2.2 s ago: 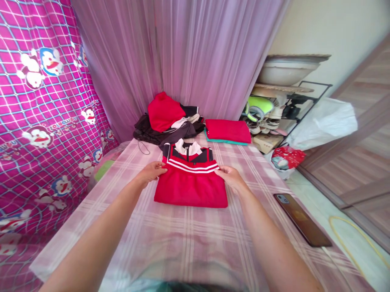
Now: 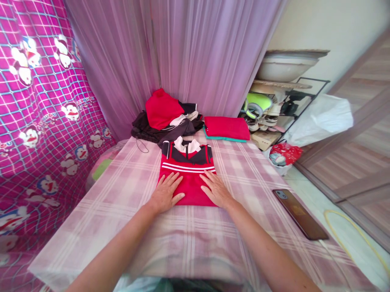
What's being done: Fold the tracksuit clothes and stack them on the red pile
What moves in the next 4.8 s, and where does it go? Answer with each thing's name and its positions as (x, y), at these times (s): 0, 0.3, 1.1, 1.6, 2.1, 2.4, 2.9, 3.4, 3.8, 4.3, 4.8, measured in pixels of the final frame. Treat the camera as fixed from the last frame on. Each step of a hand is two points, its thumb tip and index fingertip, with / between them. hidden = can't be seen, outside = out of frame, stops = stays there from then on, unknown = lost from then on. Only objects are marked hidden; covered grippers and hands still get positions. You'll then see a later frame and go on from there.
left hand: (182, 194)/(182, 177) (171, 208)/(176, 183) (156, 207)/(166, 193) (159, 187)/(157, 180) (161, 194)/(162, 182) (162, 194)/(163, 185) (175, 178)/(171, 168) (179, 177)/(176, 166) (185, 183)/(181, 171) stops
right hand: (202, 186)/(198, 175) (211, 202)/(207, 182) (217, 206)/(210, 192) (170, 166)/(164, 162) (163, 168)/(163, 168) (164, 166)/(160, 161) (189, 181)/(188, 172) (197, 179)/(197, 170) (210, 182)/(205, 177) (220, 179)/(219, 187) (220, 173)/(219, 181)

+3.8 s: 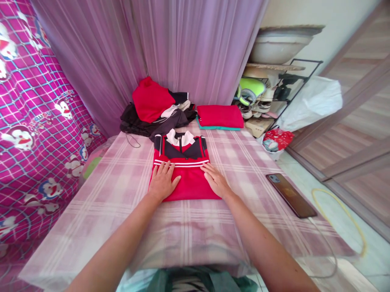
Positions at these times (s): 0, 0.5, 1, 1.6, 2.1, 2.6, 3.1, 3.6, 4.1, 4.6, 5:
left hand: (179, 176)/(175, 164) (179, 177)/(176, 164) (180, 177)/(177, 164) (180, 177)/(176, 164) (177, 176)/(175, 164) (194, 173)/(192, 164) (173, 176)/(170, 164) (158, 169)/(159, 165) (156, 170)/(155, 174) (153, 171)/(153, 167) (174, 170)/(173, 164)
right hand: (205, 173)/(199, 168) (215, 169)/(215, 177) (215, 163)/(213, 171) (210, 162)/(211, 166) (188, 174)/(188, 163) (195, 172)/(193, 164) (195, 172)/(194, 163) (188, 179)/(187, 170) stops

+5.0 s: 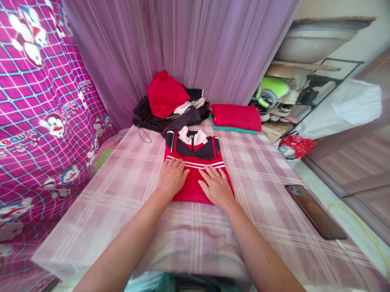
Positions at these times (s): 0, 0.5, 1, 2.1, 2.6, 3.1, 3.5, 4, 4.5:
left hand: (186, 170)/(184, 164) (189, 174)/(184, 163) (189, 174)/(185, 163) (187, 173)/(185, 162) (181, 172)/(181, 162) (166, 201)/(167, 185) (163, 196)/(166, 188) (178, 177)/(177, 168) (184, 173)/(180, 162)
right hand: (200, 181)/(199, 171) (200, 181)/(198, 172) (200, 182)/(198, 172) (215, 170)/(211, 165) (229, 189)/(225, 178) (229, 198)/(223, 182) (230, 200)/(222, 189) (220, 184)/(218, 171) (208, 178)/(210, 168)

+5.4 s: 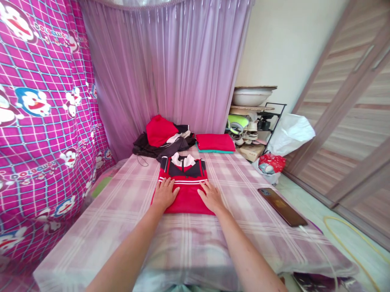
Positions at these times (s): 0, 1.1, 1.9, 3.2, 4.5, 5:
left hand: (177, 188)/(174, 179) (178, 188)/(174, 180) (178, 188)/(174, 179) (178, 188)/(174, 180) (155, 215)/(157, 202) (152, 200)/(154, 197)
right hand: (199, 190)/(199, 182) (200, 191)/(200, 183) (201, 191)/(201, 183) (201, 191)/(201, 184) (215, 213)/(208, 201) (216, 199)/(211, 196)

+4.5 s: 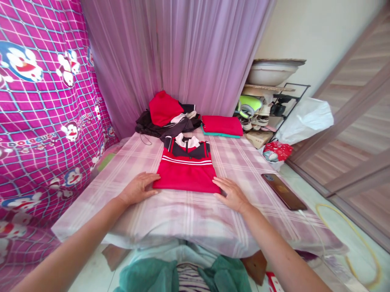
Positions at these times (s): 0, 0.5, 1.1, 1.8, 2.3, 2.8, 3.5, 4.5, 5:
left hand: (159, 190)/(161, 178) (155, 176)/(157, 174) (153, 148)/(152, 152) (165, 143)/(163, 147) (182, 154)/(180, 149) (181, 155)/(179, 150) (163, 156)/(161, 159) (178, 152)/(177, 147) (181, 156)/(180, 149)
right hand: (216, 193)/(210, 181) (218, 180)/(214, 177) (221, 151)/(218, 155) (209, 146)/(208, 149) (184, 153)/(184, 149) (194, 153)/(196, 149) (213, 159)/(213, 164) (198, 151)/(198, 147) (189, 154)/(192, 149)

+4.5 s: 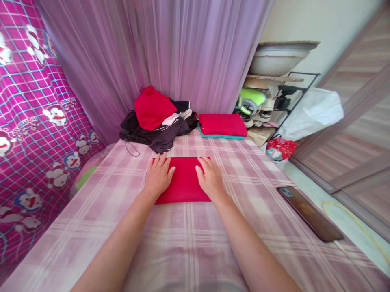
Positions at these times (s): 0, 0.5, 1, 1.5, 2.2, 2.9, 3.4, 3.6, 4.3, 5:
left hand: (172, 167)/(171, 159) (176, 171)/(174, 161) (162, 172)/(162, 164) (170, 165)/(168, 163) (171, 168)/(167, 160) stops
right hand: (198, 165)/(197, 158) (186, 167)/(189, 160) (194, 171)/(196, 162) (207, 176)/(202, 168) (206, 177)/(200, 174) (197, 197)/(193, 196) (195, 196)/(196, 201) (197, 193)/(197, 199) (241, 170)/(243, 165) (179, 165)/(182, 159)

